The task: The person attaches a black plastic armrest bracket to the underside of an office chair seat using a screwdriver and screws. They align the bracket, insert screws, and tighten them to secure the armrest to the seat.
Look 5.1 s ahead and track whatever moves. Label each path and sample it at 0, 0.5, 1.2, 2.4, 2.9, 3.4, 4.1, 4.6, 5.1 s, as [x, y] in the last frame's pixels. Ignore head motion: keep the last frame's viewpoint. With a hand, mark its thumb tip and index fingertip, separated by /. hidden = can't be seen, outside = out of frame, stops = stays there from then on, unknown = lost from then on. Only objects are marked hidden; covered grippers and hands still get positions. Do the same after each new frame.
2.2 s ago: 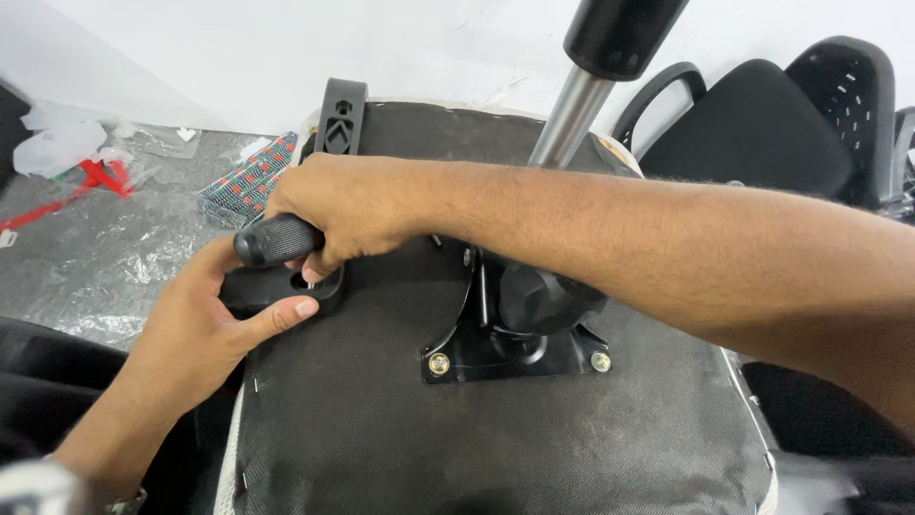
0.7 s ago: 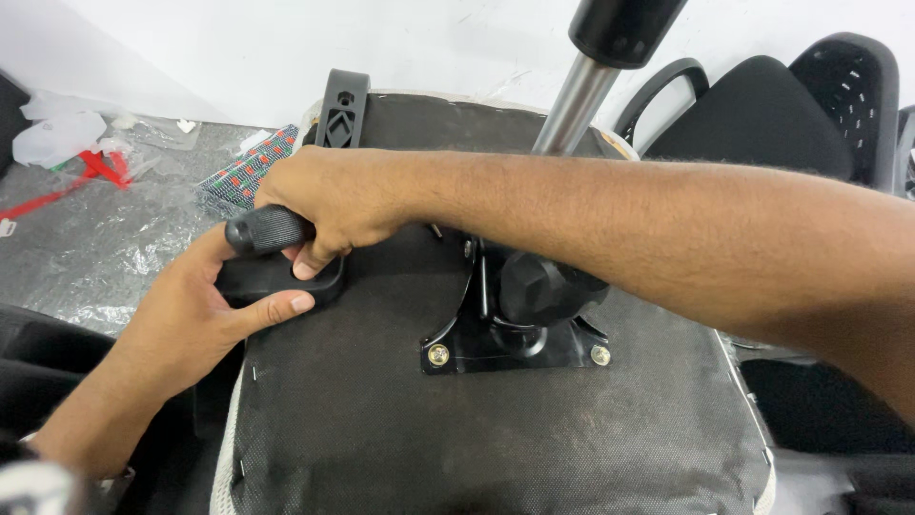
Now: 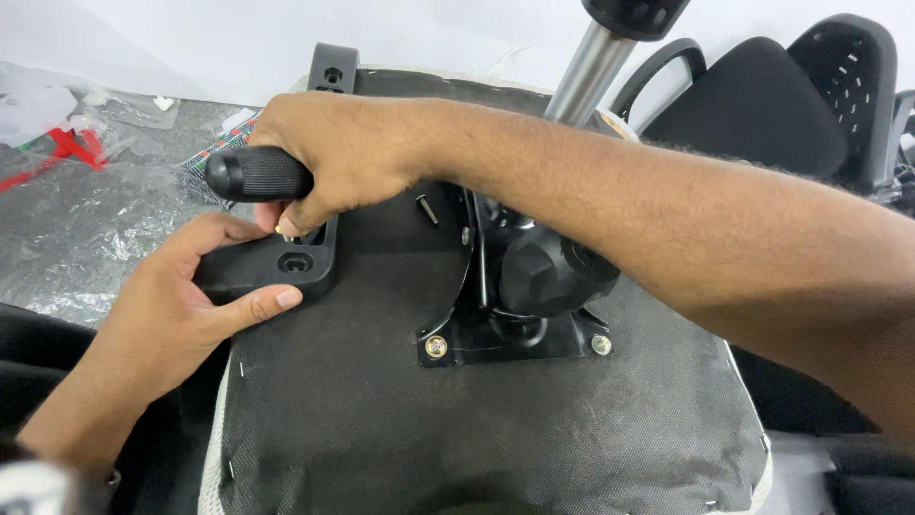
black-handled screwdriver: [262, 175] [261, 205] [218, 83] [262, 82] [245, 69] [268, 82] [260, 95] [253, 107] [253, 105]
brass-colored screw: [287, 236] [296, 265] [288, 256] [300, 250] [296, 254] [309, 259] [303, 264] [292, 254] [296, 261]
black plastic armrest bracket: [320, 232] [319, 257] [309, 205] [314, 185] [311, 184] [320, 184] [315, 189] stops
left hand: [289, 299]/[264, 246] [295, 300]/[265, 235] [298, 290]/[260, 233] [303, 287]/[288, 242] [302, 288]/[291, 242] [308, 289]/[298, 246] [301, 289]/[292, 249] [297, 274]/[293, 242] [294, 283]/[261, 226]
right hand: [293, 241]/[280, 227] [301, 264]/[300, 255] [193, 126]/[200, 80] outside outside outside outside [217, 17]/outside [194, 2]/outside

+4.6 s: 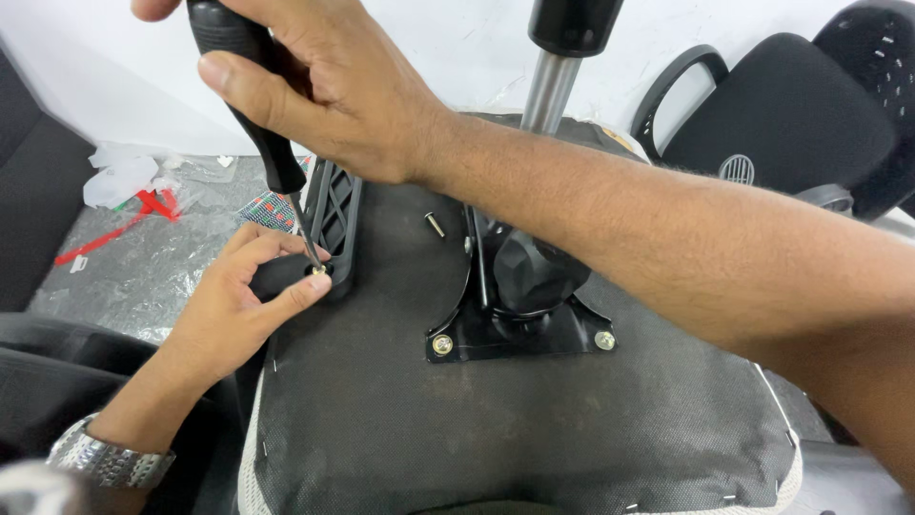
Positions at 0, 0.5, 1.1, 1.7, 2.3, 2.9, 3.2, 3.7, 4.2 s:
left hand: [322, 285]/[319, 259] [321, 295]/[292, 248] stops
right hand: [240, 76]/[184, 18] [225, 68]/[184, 14] [240, 42]/[204, 27] [240, 46]/[217, 25] [215, 49]/[180, 19] [238, 16]/[195, 9] [222, 21]/outside [213, 22]/[195, 22] [225, 23]/outside

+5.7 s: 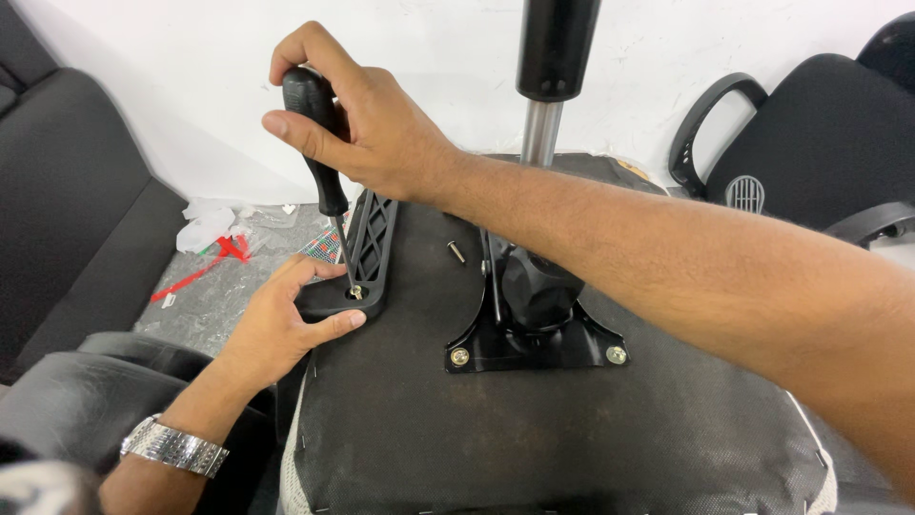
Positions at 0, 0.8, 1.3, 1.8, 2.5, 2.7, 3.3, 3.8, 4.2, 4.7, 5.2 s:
right hand: [270, 126]/[280, 87] [298, 106]/[265, 84] [284, 114]/[258, 92] [270, 121]/[233, 99] [260, 123]/[256, 106] [268, 109]/[269, 98] [275, 113]/[258, 101] [269, 108]/[249, 101] [284, 113]/[247, 90] [277, 122]/[264, 104] [285, 116]/[273, 99]

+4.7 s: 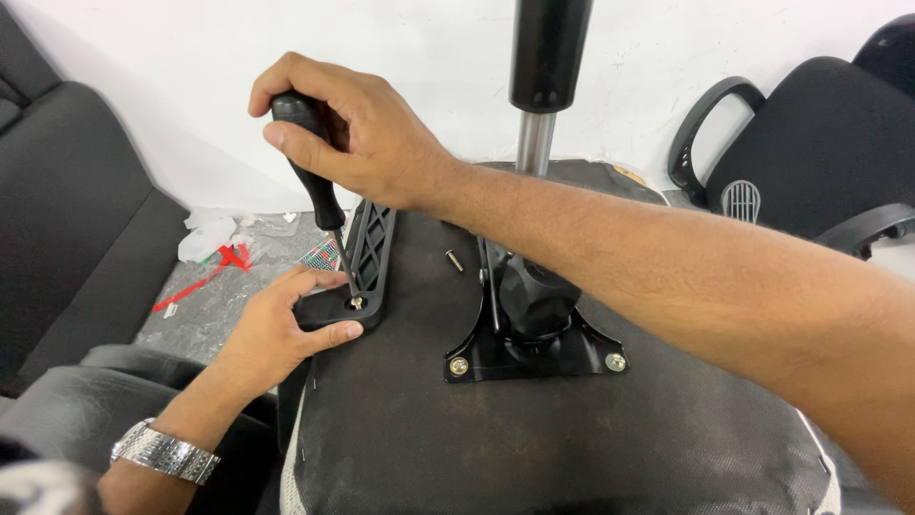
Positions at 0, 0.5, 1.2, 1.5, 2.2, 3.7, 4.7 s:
right hand: [270, 134]/[257, 117] [278, 128]/[266, 112] [273, 135]/[259, 118] [267, 135]/[258, 119] [269, 120]/[249, 105] [277, 125]/[269, 125] [292, 107]/[263, 119]

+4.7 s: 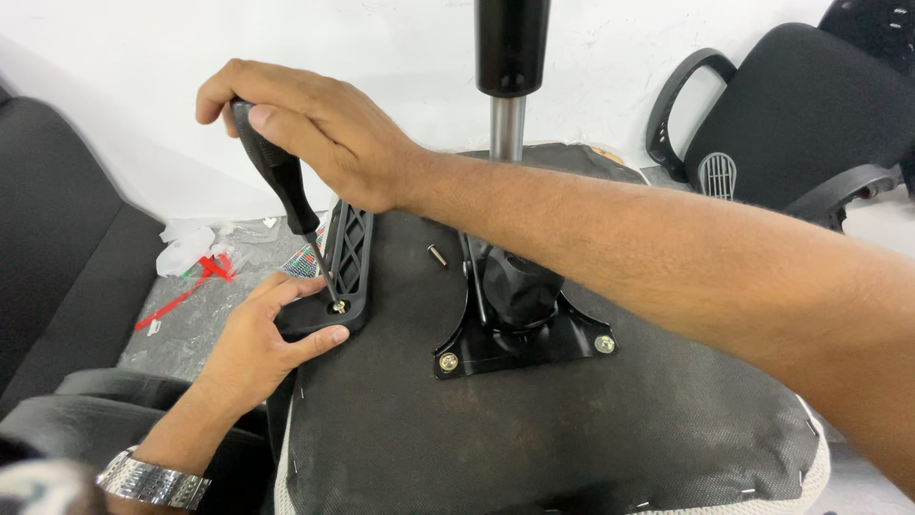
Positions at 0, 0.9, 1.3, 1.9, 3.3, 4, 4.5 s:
black-handled screwdriver: [292, 197] [284, 198] [278, 204] [276, 203] [281, 203] [275, 210] [276, 210]
right hand: [244, 110]/[216, 124] [229, 123]/[223, 128] [225, 139]/[219, 129] [237, 126]/[205, 122] [216, 138]/[219, 131] [216, 148]/[211, 141] [218, 141]/[210, 134]

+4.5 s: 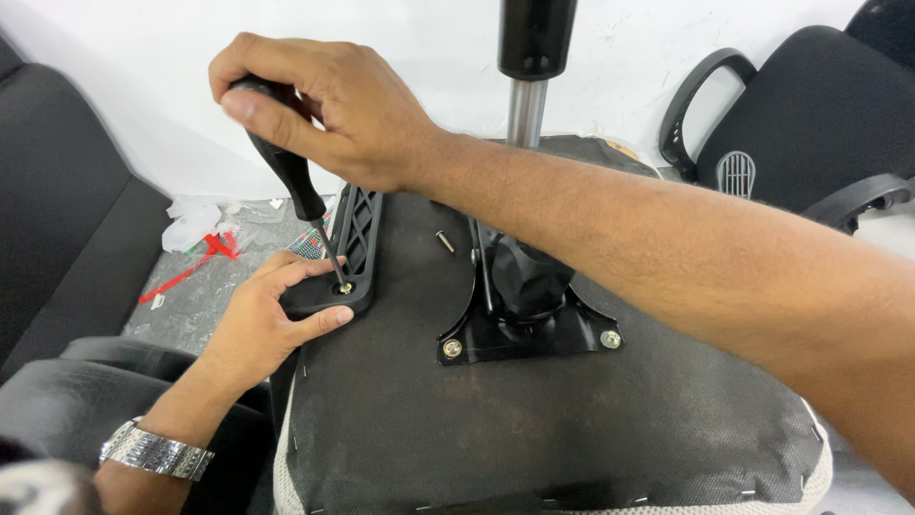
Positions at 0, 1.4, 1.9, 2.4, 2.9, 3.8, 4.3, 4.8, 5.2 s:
right hand: [246, 107]/[237, 100] [247, 110]/[231, 101] [245, 112]/[250, 113] [269, 85]/[263, 108] [262, 100]/[260, 101] [261, 109]/[253, 104] [251, 111]/[254, 112] [258, 98]/[257, 107] [260, 93]/[252, 110]

